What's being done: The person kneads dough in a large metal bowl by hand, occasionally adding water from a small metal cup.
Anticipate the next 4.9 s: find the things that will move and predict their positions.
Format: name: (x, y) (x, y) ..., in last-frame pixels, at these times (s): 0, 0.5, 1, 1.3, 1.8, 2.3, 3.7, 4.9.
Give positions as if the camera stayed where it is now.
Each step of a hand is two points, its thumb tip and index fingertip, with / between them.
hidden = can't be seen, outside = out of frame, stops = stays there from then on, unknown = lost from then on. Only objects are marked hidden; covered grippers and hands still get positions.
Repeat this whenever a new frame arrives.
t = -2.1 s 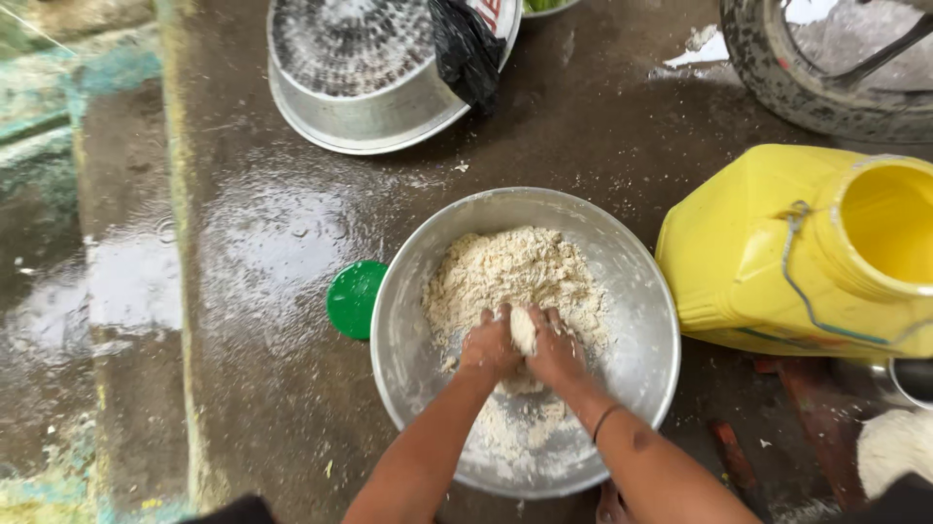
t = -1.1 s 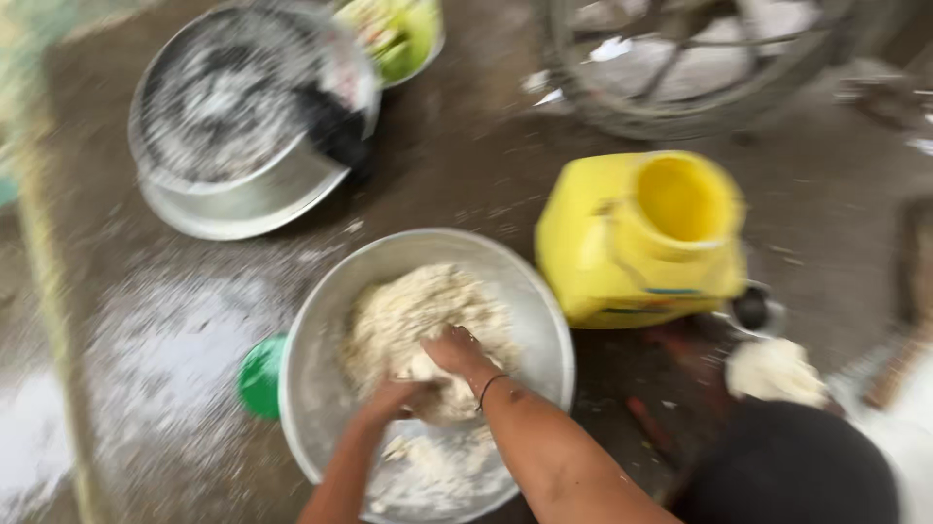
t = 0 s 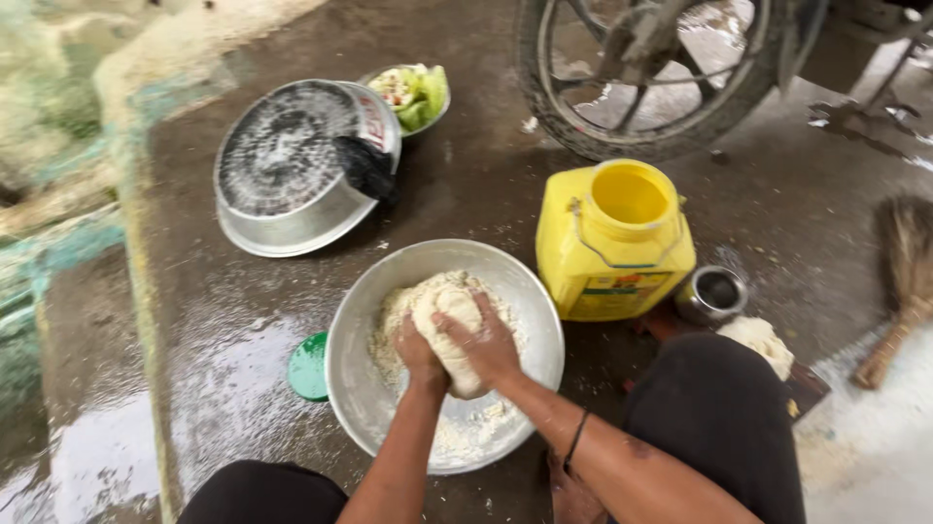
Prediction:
kneaded dough ball: (453, 335) (432, 338) (457, 364) (458, 365) (456, 357) (466, 370) (448, 334) (495, 287)
left hand: (412, 312)/(425, 302) (386, 309)/(415, 300) (458, 332)/(443, 316) (441, 322)/(440, 328) (418, 312)/(406, 308) (430, 312)/(441, 329) (439, 338)/(417, 320) (379, 321)/(381, 319)
right hand: (440, 322)/(475, 295) (455, 312)/(451, 314) (466, 321)/(442, 345) (456, 320)/(439, 340) (450, 311)/(440, 327) (455, 311)/(440, 335) (455, 333)/(454, 311) (517, 267)/(497, 260)

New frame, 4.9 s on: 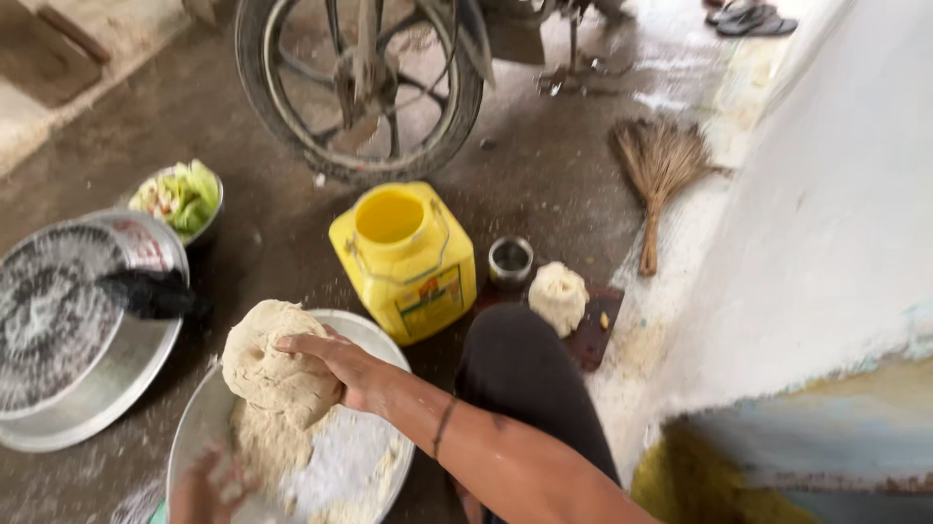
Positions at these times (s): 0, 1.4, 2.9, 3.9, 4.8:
kneaded dough ball: (281, 361) (566, 281) hidden hidden hidden
crumbly flour and dough mixture: (273, 440) (273, 440) (248, 418) (280, 439) (274, 438)
left hand: (211, 442)/(219, 437) (279, 464)/(282, 463) (194, 413)/(210, 414) (269, 466)/(253, 444) (272, 453)/(223, 459)
right hand: (282, 337)/(285, 332) (535, 280)/(580, 254) (227, 380)/(253, 382) (266, 421)/(260, 395) (195, 443)/(185, 443)

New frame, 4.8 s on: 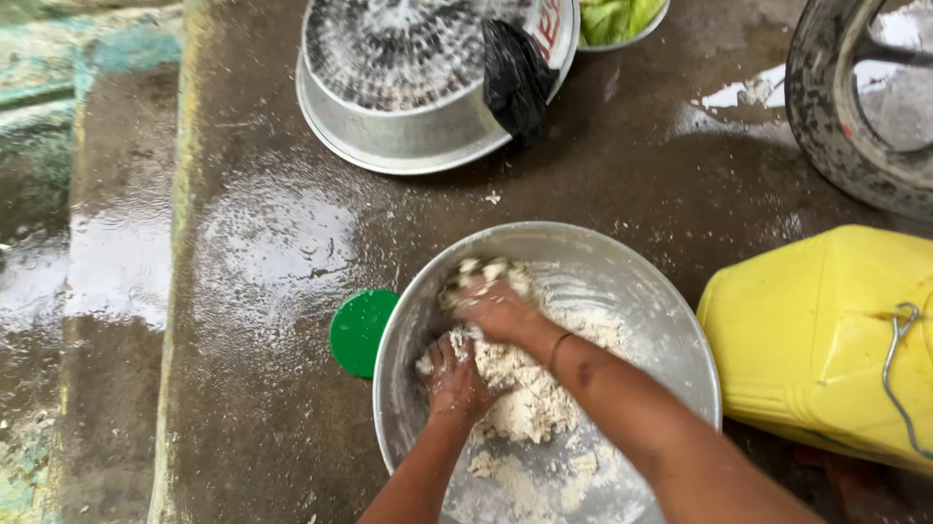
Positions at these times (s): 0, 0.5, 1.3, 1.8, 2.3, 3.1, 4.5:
crumbly flour and dough mixture: (522, 364) (545, 379) (576, 400) (565, 446) (539, 395) (567, 406) (560, 391)
left hand: (517, 387)/(467, 333) (525, 387)/(479, 370) (569, 414)/(563, 404) (578, 413)/(514, 397) (488, 426)/(456, 402) (533, 366)/(579, 372) (549, 363)/(548, 346)
right hand: (469, 305)/(456, 288) (562, 407)/(591, 386) (609, 390)/(613, 370) (598, 459)/(596, 416) (594, 421)/(607, 418) (576, 422)/(565, 408) (597, 414)/(585, 398)

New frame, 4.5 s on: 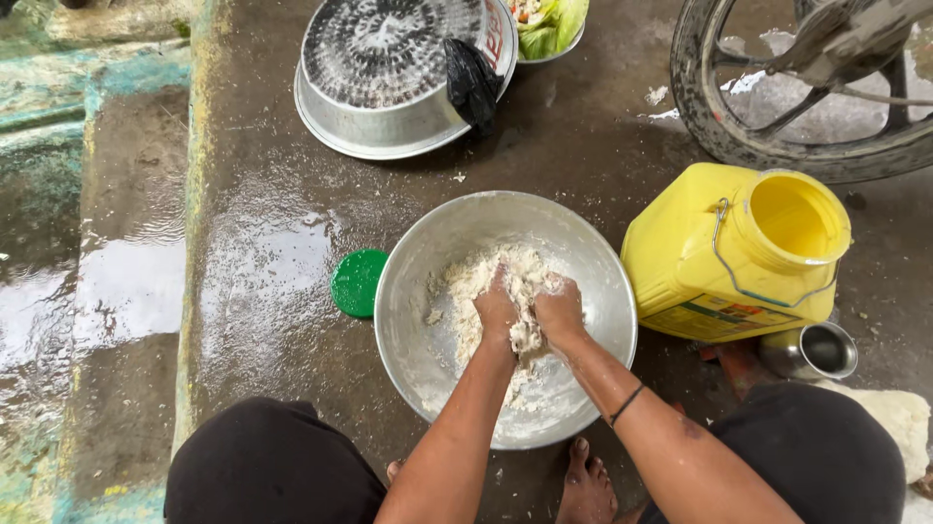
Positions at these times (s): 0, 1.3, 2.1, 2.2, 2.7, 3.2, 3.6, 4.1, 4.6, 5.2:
crumbly flour and dough mixture: (513, 298) (489, 287) (476, 308) (477, 307) (480, 312) (485, 318) (483, 303) (524, 294) (525, 310) (522, 308)
left hand: (504, 282)/(503, 271) (479, 314)/(453, 306) (465, 353)/(458, 345) (466, 345)/(464, 343) (468, 329)/(459, 328) (483, 363)/(462, 370) (512, 301)/(519, 319) (515, 280)/(504, 264) (510, 258)/(510, 275) (525, 287)/(522, 272)
right hand: (533, 287)/(526, 281) (492, 340)/(498, 304) (486, 259)/(506, 251) (483, 269)/(503, 259) (504, 353)/(519, 330) (495, 376)/(494, 388) (515, 313)/(507, 318) (549, 260)/(538, 260) (551, 286)/(543, 295) (560, 264)/(561, 263)

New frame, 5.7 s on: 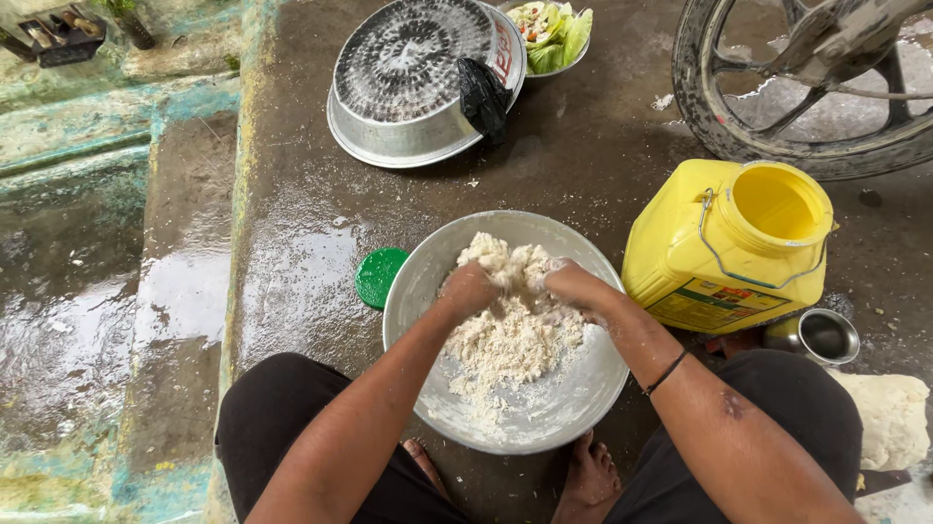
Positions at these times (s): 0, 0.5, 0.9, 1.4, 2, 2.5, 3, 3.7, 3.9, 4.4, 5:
crumbly flour and dough mixture: (510, 313) (507, 316) (511, 320) (500, 307) (489, 278) (492, 305) (482, 307) (493, 303) (503, 301) (501, 312) (480, 302)
left hand: (501, 293)/(492, 284) (508, 286)/(500, 270) (497, 255)/(487, 247) (467, 301)/(449, 297) (471, 264)/(467, 256) (484, 375)/(471, 370) (477, 362)/(468, 363) (481, 350)/(476, 349) (482, 353)/(477, 352) (485, 357)/(481, 357) (480, 362)/(475, 363)
right hand: (539, 289)/(538, 290) (542, 259)/(561, 248) (538, 246)/(544, 258) (561, 301)/(573, 295) (500, 246)/(505, 256) (514, 355)/(499, 322) (490, 266)/(504, 253) (464, 258)/(486, 240) (426, 311)/(423, 302) (552, 269)/(594, 267) (415, 269)/(416, 264)

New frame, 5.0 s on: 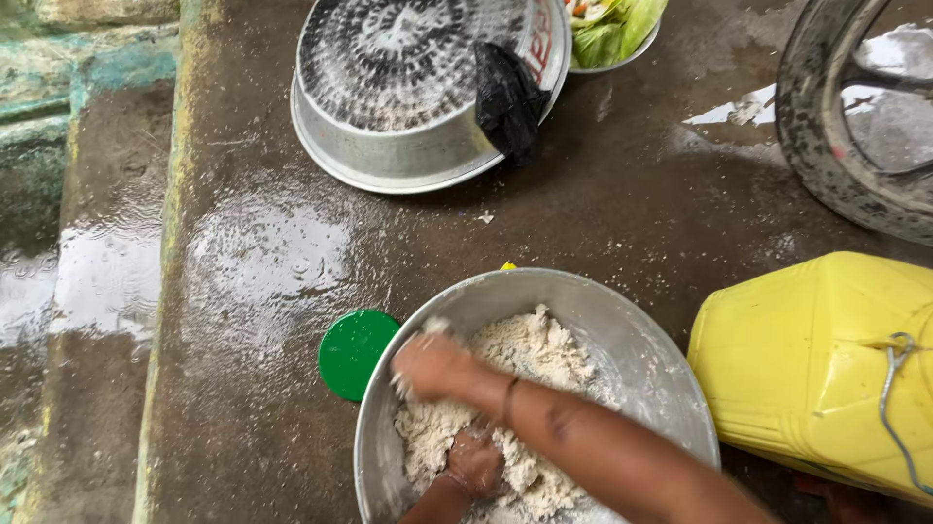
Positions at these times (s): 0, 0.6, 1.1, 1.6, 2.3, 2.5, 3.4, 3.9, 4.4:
crumbly flour and dough mixture: (503, 408) (498, 418) (525, 430) (496, 424) (567, 452) (567, 464) outside outside (508, 458)
left hand: (496, 469)/(490, 468) (517, 441)/(513, 438) (487, 395)/(469, 395) (499, 421)/(497, 401) (566, 401)/(560, 397) (557, 405)/(570, 390) (547, 389)/(527, 399) (601, 430)/(610, 413) (526, 365)/(551, 367)
right hand: (420, 388)/(421, 375) (563, 453)/(581, 436) (586, 468)/(594, 465) (508, 427)/(492, 425) (614, 451)/(601, 425) (620, 463)/(602, 430) (644, 461)/(624, 412) (690, 498)/(597, 436) (577, 463)/(536, 453)

